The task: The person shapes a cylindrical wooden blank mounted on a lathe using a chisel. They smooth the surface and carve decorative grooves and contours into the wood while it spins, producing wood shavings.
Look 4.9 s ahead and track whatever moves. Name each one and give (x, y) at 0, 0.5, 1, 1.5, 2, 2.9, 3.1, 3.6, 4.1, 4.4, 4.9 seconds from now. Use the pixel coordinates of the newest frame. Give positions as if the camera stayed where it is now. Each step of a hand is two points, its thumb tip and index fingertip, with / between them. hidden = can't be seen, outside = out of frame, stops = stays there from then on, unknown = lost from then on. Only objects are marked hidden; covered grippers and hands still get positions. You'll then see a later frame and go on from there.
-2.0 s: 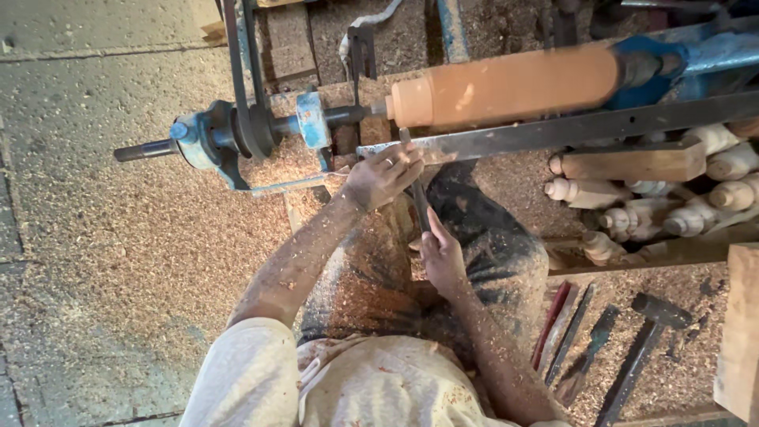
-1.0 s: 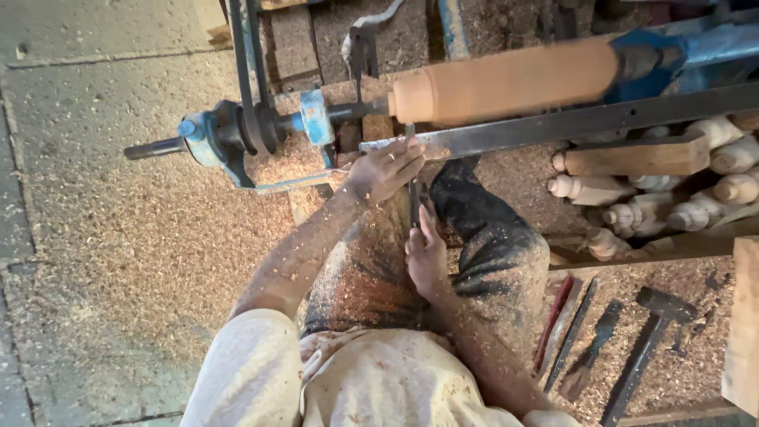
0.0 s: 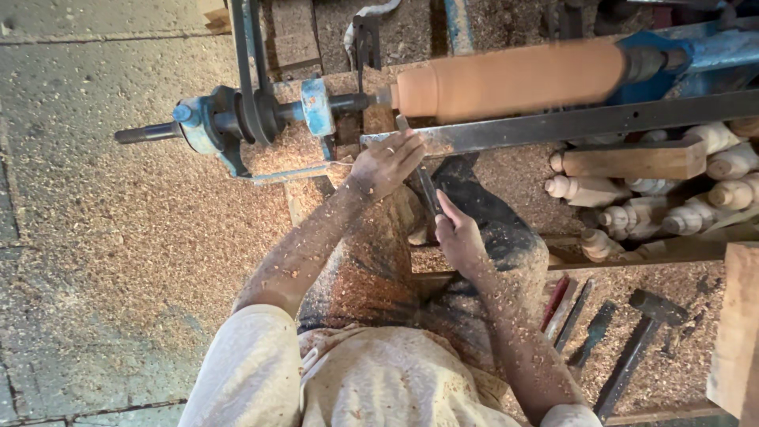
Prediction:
flat dark steel chisel: (428, 187) (437, 185) (444, 204) (430, 190) (427, 197) (433, 195) (418, 193) (423, 193) (416, 192) (423, 192) (422, 188)
left hand: (411, 163)/(421, 147) (406, 162)/(425, 141) (452, 230)/(449, 232) (410, 161)/(432, 145) (415, 159)/(434, 146) (411, 158)/(432, 146) (410, 158)/(432, 143) (412, 154)/(431, 140) stops
right hand: (438, 220)/(439, 192) (451, 211)/(449, 181) (446, 242)/(448, 225) (434, 228)/(435, 201) (429, 227)/(433, 200) (436, 226)/(439, 199) (412, 224)/(420, 201) (422, 223)/(429, 196) (407, 224)/(416, 200) (422, 222)/(426, 196) (425, 218)/(429, 191)

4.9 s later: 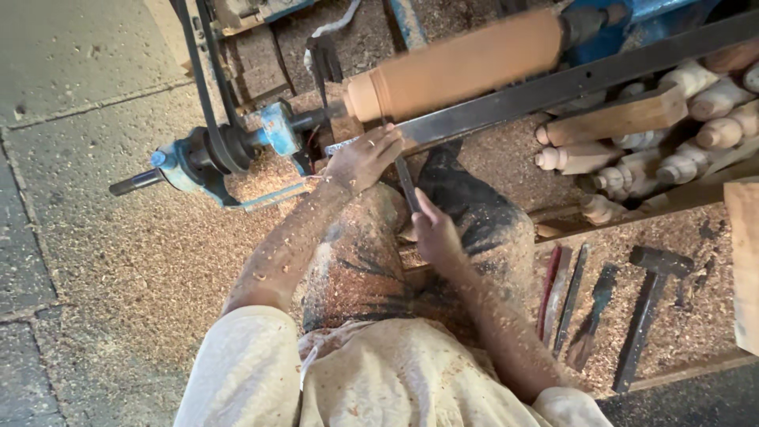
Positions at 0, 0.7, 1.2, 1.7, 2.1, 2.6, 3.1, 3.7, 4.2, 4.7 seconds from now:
right hand: (415, 214)/(415, 188) (424, 215)/(421, 189) (404, 218)/(406, 192) (435, 211)/(427, 186) (416, 218)/(415, 195) (417, 215)/(413, 191) (414, 217)/(412, 194) (415, 216)/(413, 193) (420, 213)/(415, 191) (405, 211)/(402, 188)

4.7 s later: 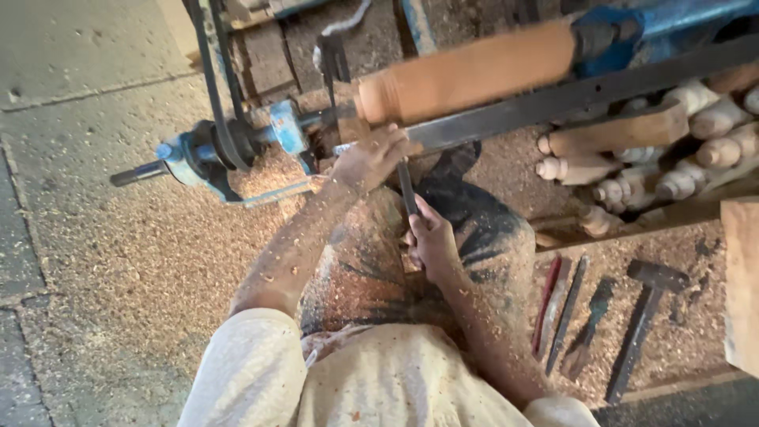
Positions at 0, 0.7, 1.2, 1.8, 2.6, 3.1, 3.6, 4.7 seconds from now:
flat dark steel chisel: (407, 191) (411, 186) (404, 190) (398, 186) (505, 226) (416, 196) (417, 185) (402, 178)
left hand: (399, 154)/(407, 139) (407, 152)/(409, 136) (394, 150)/(401, 134) (401, 154)/(399, 135) (413, 213)/(421, 194) (399, 174)/(417, 156) (402, 161)/(415, 145) (387, 151)/(400, 137)
right hand: (412, 214)/(409, 192) (415, 213)/(413, 187) (408, 215)/(411, 192) (398, 213)/(402, 188) (499, 256)/(502, 232) (415, 228)/(419, 204) (421, 218)/(425, 193) (405, 207)/(405, 182)

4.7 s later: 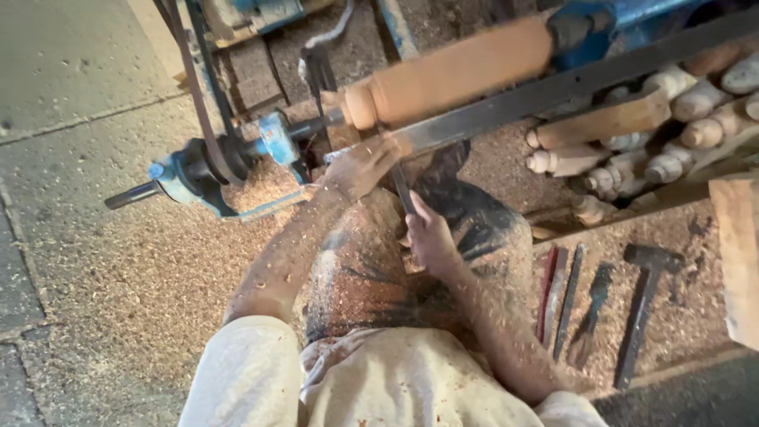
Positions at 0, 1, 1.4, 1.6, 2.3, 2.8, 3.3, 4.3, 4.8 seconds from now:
flat dark steel chisel: (402, 190) (575, 292) (562, 296) stops
narrow steel turning gouge: (569, 301) (569, 301) (638, 311) (612, 306) (575, 287) (466, 218) (397, 161) (402, 155) (396, 160)
left hand: (387, 162)/(399, 149) (385, 238)/(377, 212) (379, 261)/(371, 236) (368, 248)/(357, 228) (479, 229)/(471, 200) (355, 211)/(351, 198) (384, 176)/(402, 153) (383, 168)/(401, 149) (385, 164)/(397, 148)
right hand: (407, 217)/(406, 193) (534, 333)/(547, 314) (553, 320)/(563, 315) (538, 323)/(553, 319) (563, 329)/(572, 323) (489, 295)/(500, 302) (395, 222)/(383, 219) (391, 218)/(399, 193) (386, 219)/(400, 193)

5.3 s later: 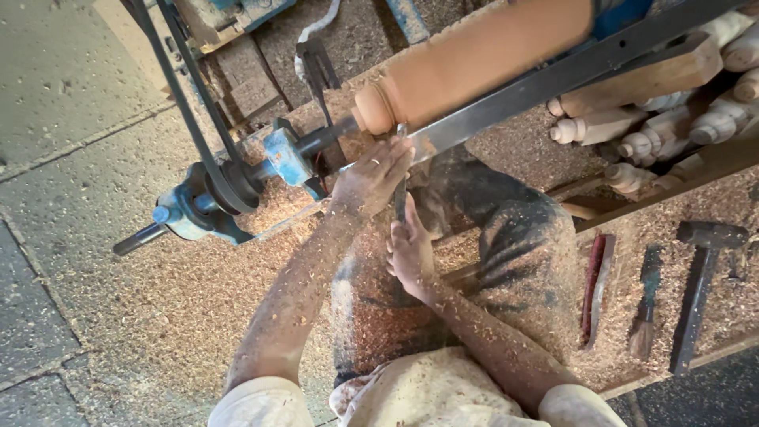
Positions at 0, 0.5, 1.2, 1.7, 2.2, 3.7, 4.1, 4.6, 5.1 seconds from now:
narrow steel turning gouge: (401, 195) (397, 191) (401, 193) (400, 194) (405, 198) (396, 191) (392, 195) (417, 196) (430, 184)
right hand: (394, 229)/(409, 194) (389, 223)/(406, 191) (396, 222)/(411, 191) (396, 225)/(406, 192) (396, 225)/(399, 195) (395, 213)/(403, 180) (383, 218)/(400, 190) (426, 221)/(426, 194) (443, 210)/(439, 183)

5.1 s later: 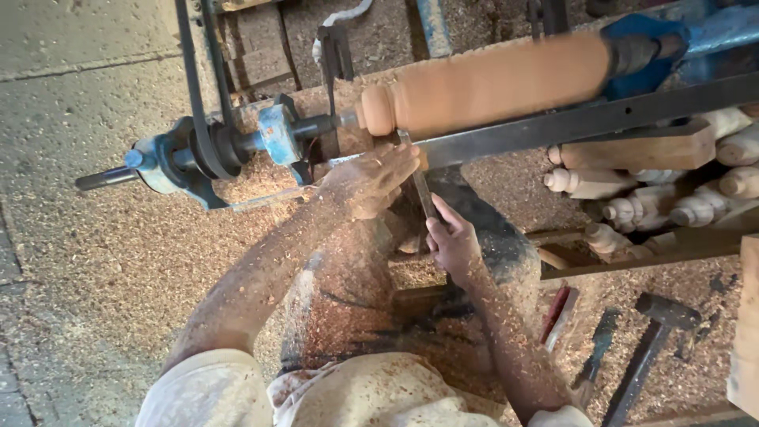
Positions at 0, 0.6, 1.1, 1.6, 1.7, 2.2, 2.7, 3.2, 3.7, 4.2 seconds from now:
narrow steel turning gouge: (423, 195) (410, 199) (393, 202) (396, 202) (403, 201) (416, 194) (434, 206) (579, 315) (554, 329) (554, 329)
wide-bladed chisel with wooden handle: (595, 356) (595, 356) (595, 356) (595, 356) (595, 356) (595, 356) (595, 356) (595, 356) (598, 335) (392, 196)
left hand: (397, 180)/(406, 153) (397, 182)/(408, 155) (395, 176)/(402, 155) (397, 180)/(402, 152) (395, 187)/(404, 154) (392, 194)/(409, 156) (397, 202)/(411, 165) (398, 291)/(398, 268) (354, 244)/(351, 218) (360, 200)/(376, 169)
right hand: (429, 223)/(431, 196) (409, 229)/(417, 203) (378, 226)/(397, 199) (388, 225)/(401, 198) (399, 223)/(410, 197) (422, 223)/(424, 197) (443, 244)/(451, 214) (551, 340)/(568, 333) (595, 331)/(604, 323) (393, 237)/(399, 224)

